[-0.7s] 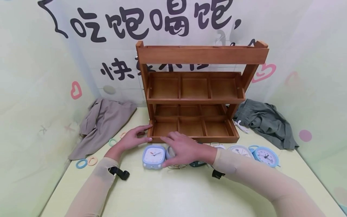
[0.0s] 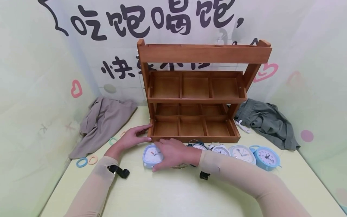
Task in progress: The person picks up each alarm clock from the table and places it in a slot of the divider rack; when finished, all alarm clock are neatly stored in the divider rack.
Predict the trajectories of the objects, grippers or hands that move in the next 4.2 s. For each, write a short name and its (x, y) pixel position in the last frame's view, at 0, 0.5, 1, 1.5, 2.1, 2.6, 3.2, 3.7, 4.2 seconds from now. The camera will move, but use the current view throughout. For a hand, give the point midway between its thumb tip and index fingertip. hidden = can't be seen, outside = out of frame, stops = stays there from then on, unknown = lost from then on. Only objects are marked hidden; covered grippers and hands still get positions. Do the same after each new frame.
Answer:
periwinkle square alarm clock: (153, 156) (152, 154) (163, 122) (165, 123) (165, 125) stops
right hand: (153, 157) (153, 155) (163, 125) (165, 124) (167, 125) (166, 126) (171, 136) (175, 155) (175, 155)

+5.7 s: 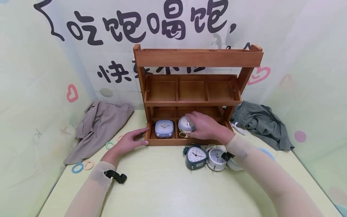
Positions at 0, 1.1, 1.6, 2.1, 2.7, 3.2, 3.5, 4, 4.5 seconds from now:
right hand: (187, 126) (187, 130) (187, 130) (187, 129) (188, 129) (188, 130) (190, 130) (193, 150) (194, 157)

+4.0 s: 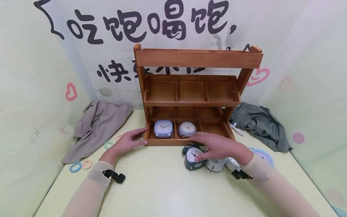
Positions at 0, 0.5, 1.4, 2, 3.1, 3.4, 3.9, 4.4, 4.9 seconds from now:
dark green triangular alarm clock: (194, 157) (195, 157) (195, 152) (213, 132) (213, 128) (213, 128) (215, 129) (211, 132) (211, 132)
right hand: (192, 150) (193, 158) (192, 154) (210, 134) (212, 128) (211, 129) (214, 127) (214, 141) (216, 161)

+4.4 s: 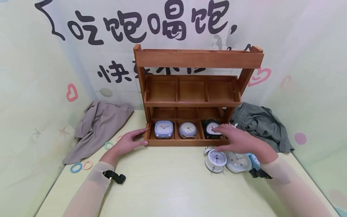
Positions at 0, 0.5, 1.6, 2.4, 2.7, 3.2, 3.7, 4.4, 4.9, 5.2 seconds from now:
white twin-bell alarm clock: (216, 160) (219, 160) (216, 160) (194, 123) (177, 108) (165, 90) (162, 88) stops
right hand: (215, 142) (216, 162) (213, 162) (191, 125) (175, 110) (163, 91) stops

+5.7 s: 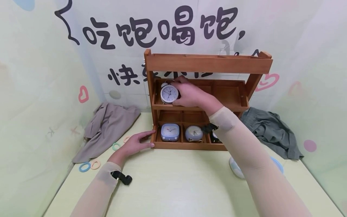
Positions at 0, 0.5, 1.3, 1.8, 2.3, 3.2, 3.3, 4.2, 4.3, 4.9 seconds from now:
pale rounded-square alarm clock: (236, 168) (236, 168) (236, 168) (246, 164) (244, 164) (228, 148) (224, 136) (200, 88) (199, 88) (197, 91)
right hand: (171, 95) (192, 103) (224, 147) (235, 162) (241, 168) (222, 149) (219, 137) (198, 86) (197, 87) (195, 90)

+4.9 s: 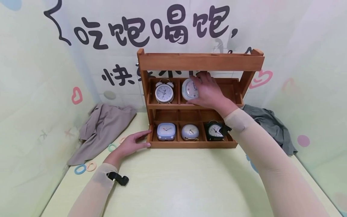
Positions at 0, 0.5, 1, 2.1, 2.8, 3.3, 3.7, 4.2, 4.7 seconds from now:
sky blue twin-bell alarm clock: (253, 164) (253, 164) (253, 164) (253, 164) (261, 163) (263, 162) (257, 155) (243, 129) (229, 93)
right hand: (190, 89) (189, 91) (194, 94) (253, 147) (258, 163) (263, 163) (257, 154) (241, 127) (228, 91)

